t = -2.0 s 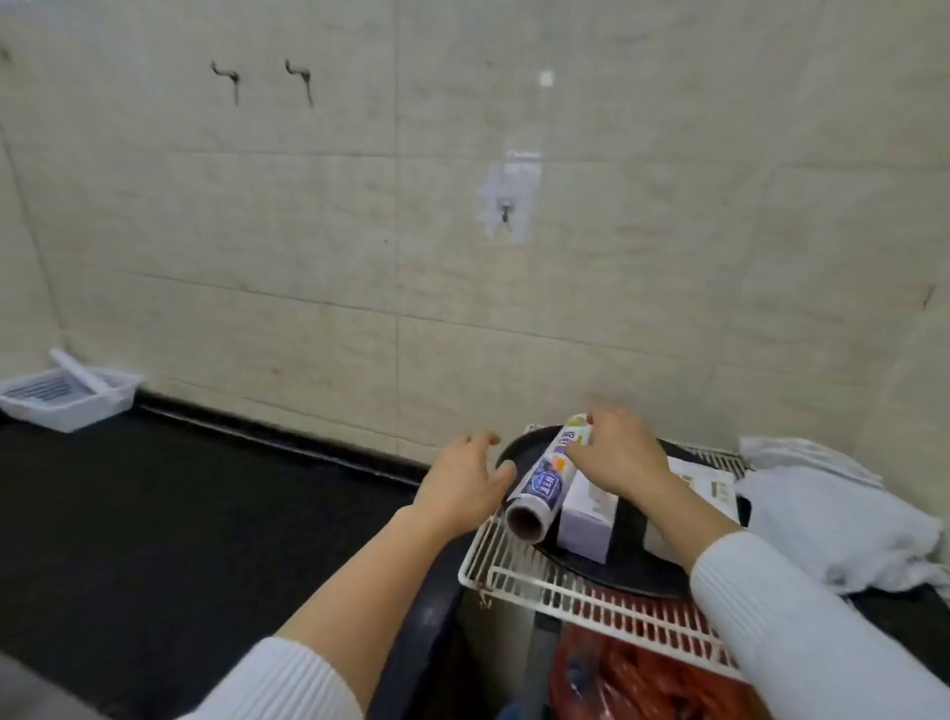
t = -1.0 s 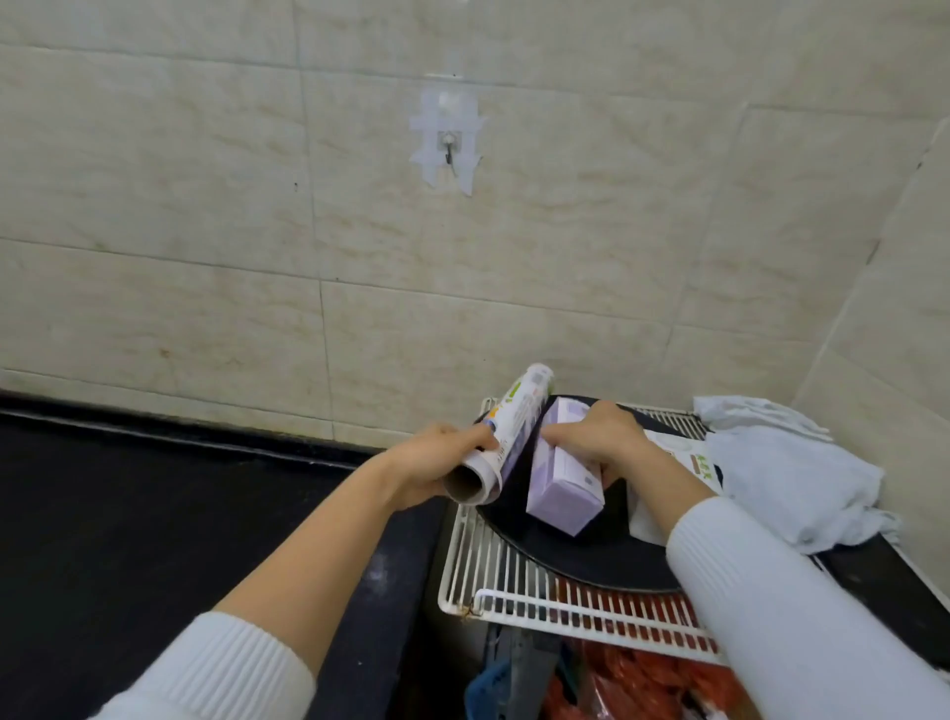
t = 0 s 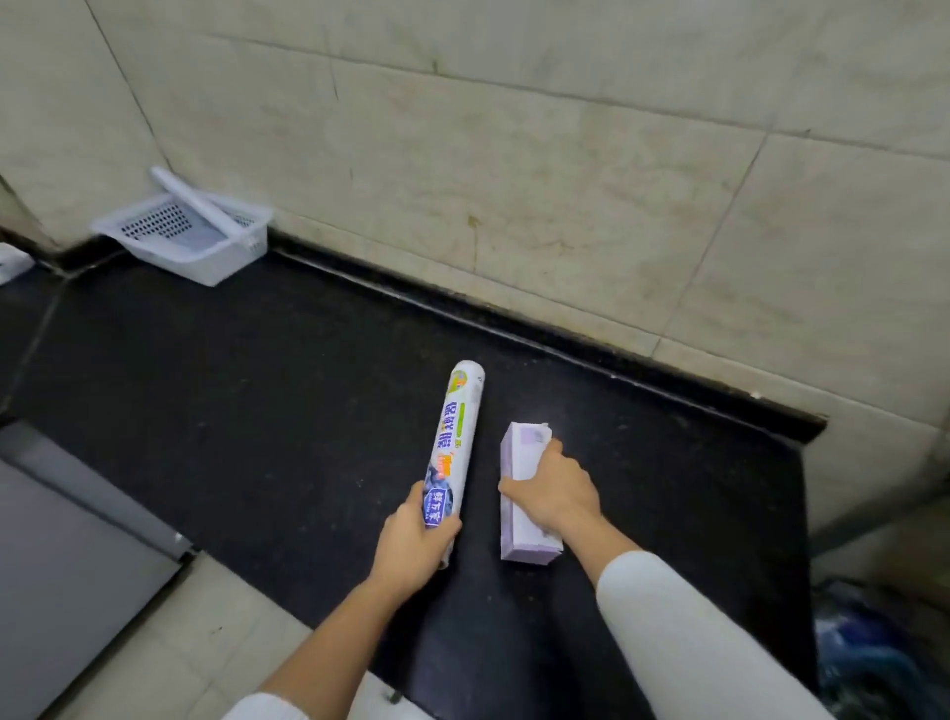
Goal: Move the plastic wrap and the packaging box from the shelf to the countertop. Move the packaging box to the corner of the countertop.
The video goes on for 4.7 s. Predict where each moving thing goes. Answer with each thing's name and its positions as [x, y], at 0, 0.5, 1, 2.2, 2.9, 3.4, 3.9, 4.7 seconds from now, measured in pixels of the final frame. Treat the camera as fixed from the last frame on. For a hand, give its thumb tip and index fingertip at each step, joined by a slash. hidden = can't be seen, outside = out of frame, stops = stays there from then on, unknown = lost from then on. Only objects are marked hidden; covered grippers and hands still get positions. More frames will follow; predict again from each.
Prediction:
printed plastic wrap sleeve: [451, 457] [459, 457] [450, 452] [450, 452] [450, 452] [450, 452] [447, 453] [324, 400]
lilac cardboard box: [528, 493] [514, 494] [519, 507] [519, 507] [519, 507] [519, 507] [510, 489] [387, 406]
white box-shaped tissue pack: outside outside outside outside [649, 510] [619, 546] [637, 540] [637, 540]
left hand: [455, 516]/[444, 491] [455, 520]/[421, 491] [593, 418]/[571, 382] outside [544, 616]/[531, 571] [490, 642]/[473, 581] [455, 549]/[444, 512] [313, 460]/[286, 447]
right hand: [502, 480]/[550, 450] [486, 487]/[540, 445] [677, 417]/[718, 397] outside [648, 532]/[703, 485] [583, 565]/[647, 523] [495, 500]/[537, 469] [369, 419]/[415, 384]

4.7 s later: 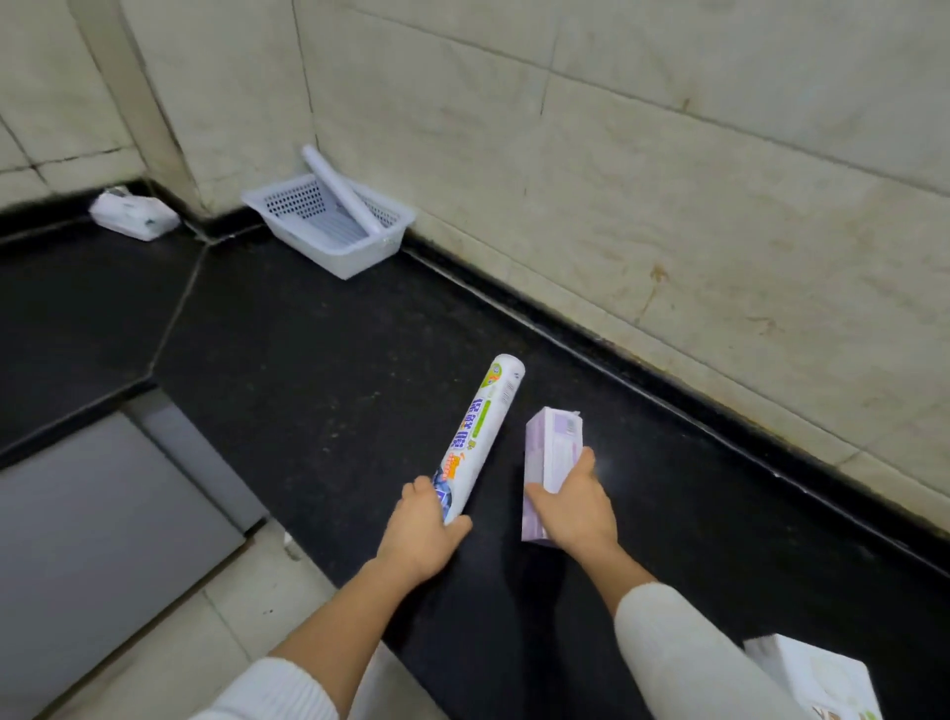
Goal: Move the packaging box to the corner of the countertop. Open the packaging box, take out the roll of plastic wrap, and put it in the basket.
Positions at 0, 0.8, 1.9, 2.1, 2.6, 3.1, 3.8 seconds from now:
printed plastic wrap sleeve: [472, 442] [123, 270] [62, 180] outside stops
lilac cardboard box: [551, 472] [238, 314] [224, 258] [206, 226] [220, 218] [208, 203] [166, 180]
left hand: [466, 517]/[433, 490] [158, 348]/[139, 342] [180, 267]/[176, 254] [207, 226]/[217, 223] [229, 235]/[221, 212] [221, 230]/[209, 200] [205, 215]/[184, 166]
right hand: [531, 484]/[579, 450] [222, 324]/[264, 307] [213, 269]/[248, 263] [195, 249]/[221, 226] [249, 201]/[251, 196] [203, 205]/[239, 196] [200, 167]/[193, 177]

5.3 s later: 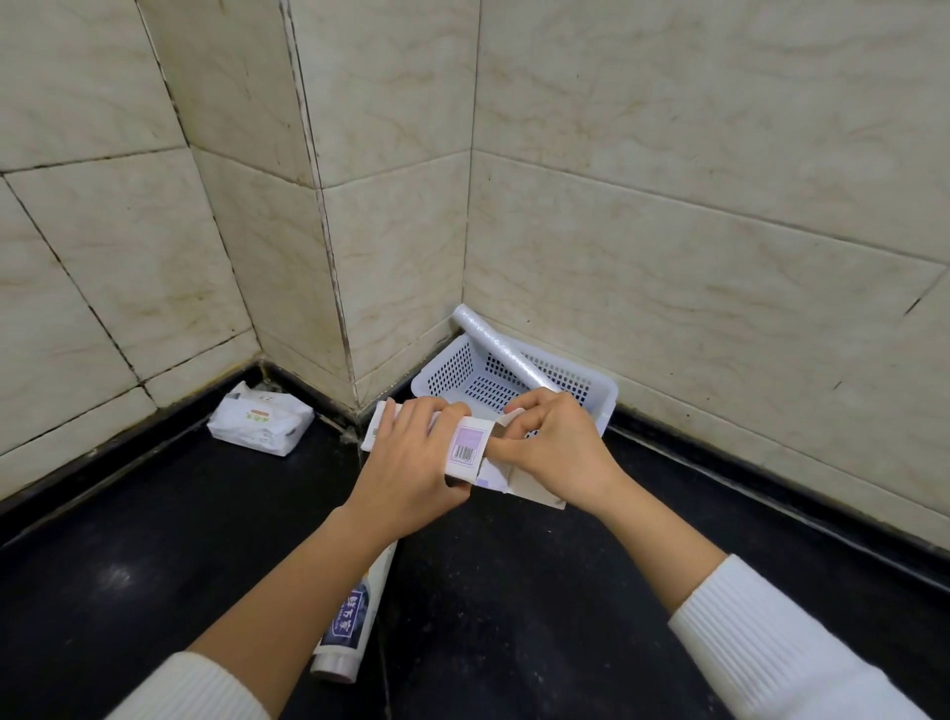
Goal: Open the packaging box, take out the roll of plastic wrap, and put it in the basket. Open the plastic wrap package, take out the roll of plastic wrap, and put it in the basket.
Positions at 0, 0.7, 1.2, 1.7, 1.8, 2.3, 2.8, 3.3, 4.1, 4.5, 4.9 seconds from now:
printed plastic wrap sleeve: [358, 594] [358, 594] [358, 594] [358, 594] [358, 594] [358, 594] [358, 594] [358, 594] [353, 513] [374, 540] [399, 563]
lilac cardboard box: [460, 448] [460, 454] [456, 459] [580, 542] [602, 582] [604, 602] stops
clear plastic bag roll with white label: hidden hidden [525, 447] [645, 392] [634, 398] [574, 407] [520, 427] [509, 429] [516, 432] stops
left hand: [471, 472]/[463, 420] [467, 487]/[471, 430] [459, 486]/[457, 433] [595, 568]/[580, 490] [611, 602]/[620, 524] [533, 467]/[519, 427] [471, 436]/[462, 403] [473, 428]/[463, 397] [364, 561]/[370, 574] [386, 581]/[412, 579] [395, 579]/[384, 563]
right hand: [473, 443]/[489, 454] [481, 470]/[476, 449] [558, 450]/[584, 466] [692, 401]/[675, 391] [682, 413]/[666, 401] [607, 411]/[602, 407] [559, 425]/[551, 428] [537, 441]/[526, 424] [386, 525]/[401, 533] [400, 499]/[417, 520] [445, 534]/[433, 518]

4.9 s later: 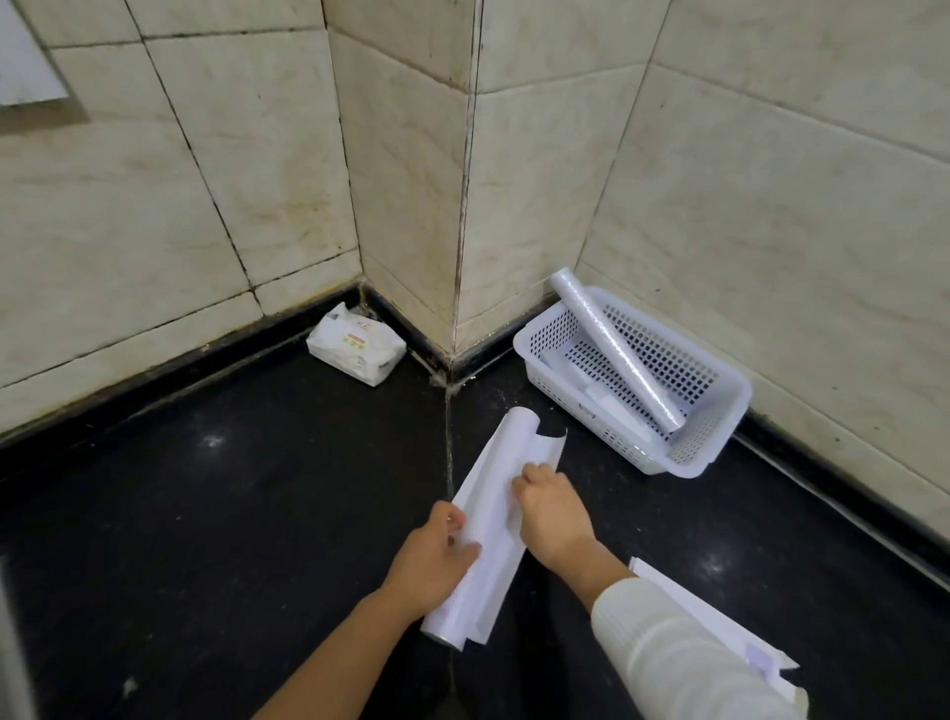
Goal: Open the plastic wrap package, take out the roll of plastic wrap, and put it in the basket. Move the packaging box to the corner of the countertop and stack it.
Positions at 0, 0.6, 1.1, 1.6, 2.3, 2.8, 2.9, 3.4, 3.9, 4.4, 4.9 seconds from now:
printed plastic wrap sleeve: [491, 540] [466, 545] [524, 494] stops
white box-shaped tissue pack: hidden hidden hidden hidden hidden hidden hidden outside outside outside [571, 647]
thick white plastic wrap roll: [487, 520] [510, 528] [666, 295] [588, 337] [608, 352] stops
left hand: [475, 544]/[465, 524] [430, 558]/[450, 525] [529, 403]/[521, 377] [571, 383]/[530, 338] [647, 408]/[638, 371] outside outside outside outside outside [396, 639]/[396, 593]
right hand: [529, 507]/[517, 487] [503, 484]/[522, 498] [649, 283]/[667, 280] [592, 358]/[604, 337] [706, 415]/[728, 402] outside outside outside outside outside [547, 686]/[601, 560]

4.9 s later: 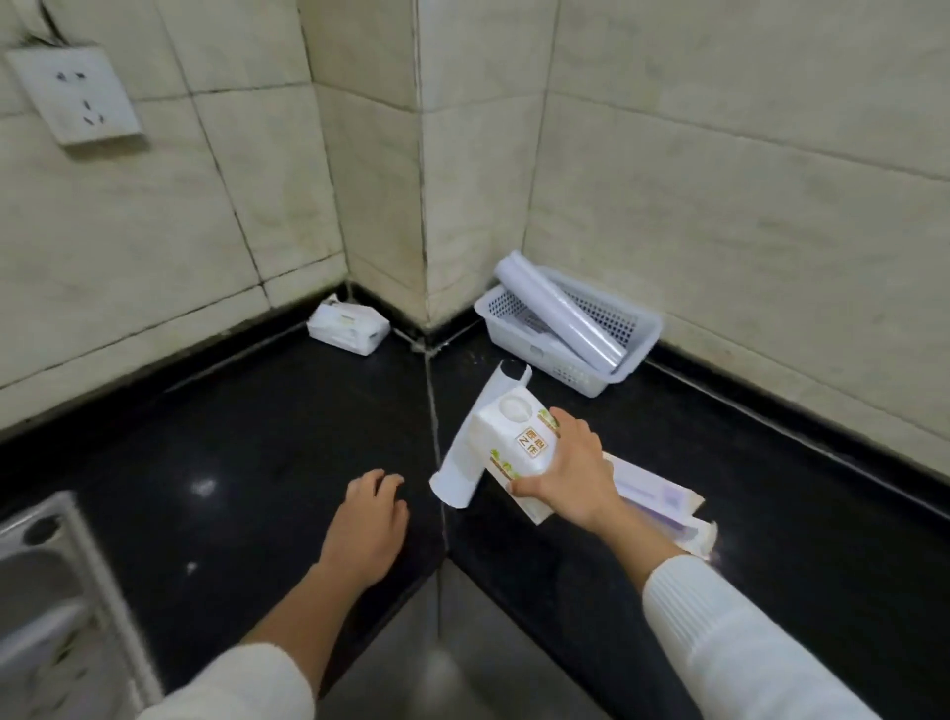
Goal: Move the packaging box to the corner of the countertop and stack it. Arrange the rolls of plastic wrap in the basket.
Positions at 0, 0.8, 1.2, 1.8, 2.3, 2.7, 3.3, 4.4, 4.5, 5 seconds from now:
white box-shaped tissue pack: [518, 448] [337, 365] [339, 366] [344, 365] [343, 347] [343, 311] [345, 321] stops
crumpled soft white tissue pack: [347, 325] [347, 325] [347, 325] [347, 326] [335, 297] [329, 283] [324, 296] stops
left hand: [400, 497]/[398, 474] [312, 416]/[287, 399] [313, 417]/[286, 400] [341, 387]/[327, 341] [353, 359]/[325, 342] [337, 323]/[310, 307] [327, 325]/[314, 322] [452, 356]/[455, 340] [482, 349]/[486, 335] [518, 326]/[508, 314]
right hand: [507, 487]/[542, 414] [339, 391]/[354, 343] [359, 348]/[374, 333] [358, 343]/[370, 318] [355, 285]/[354, 285] [354, 263]/[350, 256] [362, 276]/[354, 261] [491, 318]/[492, 308] [534, 321]/[537, 311] [556, 325]/[568, 309]

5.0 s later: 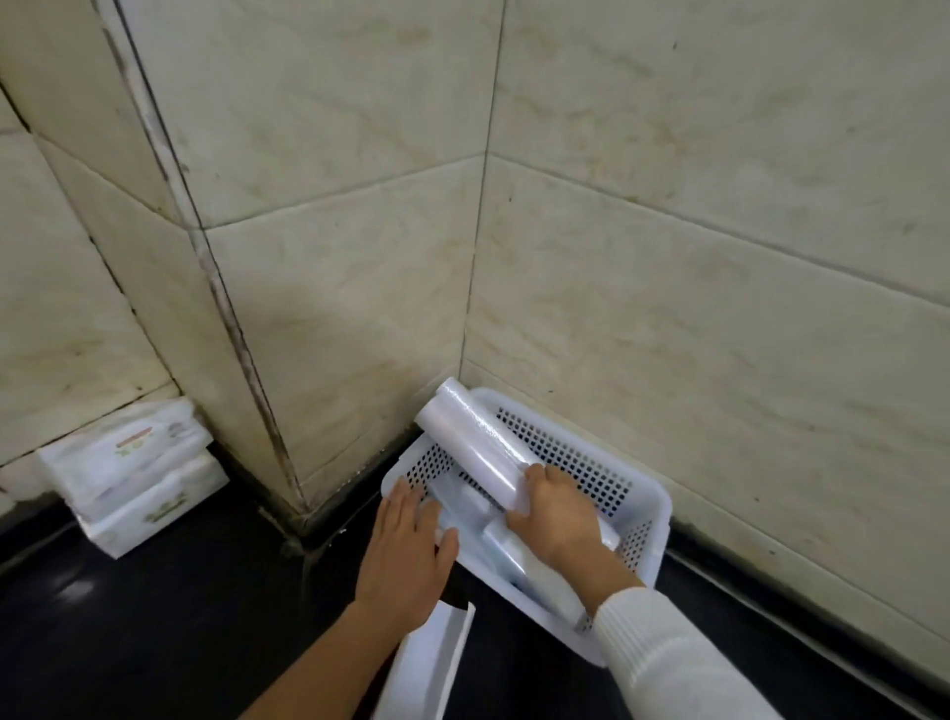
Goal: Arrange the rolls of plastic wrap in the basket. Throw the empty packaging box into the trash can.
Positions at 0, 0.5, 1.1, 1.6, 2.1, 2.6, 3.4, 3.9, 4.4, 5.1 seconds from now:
printed plastic wrap sleeve: [426, 664] [426, 664] [426, 664] [426, 664] [426, 664] [426, 664] [426, 664] outside [396, 705] hidden
thick white plastic wrap roll: [497, 457] [536, 412] [518, 418] [529, 427] [529, 427] [529, 427] [529, 427] [529, 427] [529, 427] hidden
clear plastic bag roll with white label: [531, 572] [531, 572] [531, 572] [531, 572] [543, 525] [574, 478] [462, 526] [473, 537] [473, 537] hidden
small clear plastic bag bundle: [463, 508] [463, 508] [463, 508] [463, 508] [490, 536] [557, 579] [554, 591] [551, 599] [551, 599] hidden
thin shiny plastic wrap roll: [542, 448] [529, 463] [523, 466] [510, 455] [510, 455] [510, 455] [510, 455] [510, 455] [510, 455] hidden
left hand: [449, 524]/[434, 489] [459, 500]/[448, 454] [469, 455]/[462, 398] [444, 468]/[452, 428] [452, 521]/[488, 499] [530, 595]/[551, 557] [419, 494]/[398, 450] [431, 708]/[390, 634] outside unknown
right hand: [509, 507]/[527, 469] [542, 453]/[556, 419] [538, 450]/[543, 412] [525, 474]/[528, 474] [551, 550]/[546, 510] [582, 504]/[600, 508] [475, 532]/[471, 514] outside outside unknown

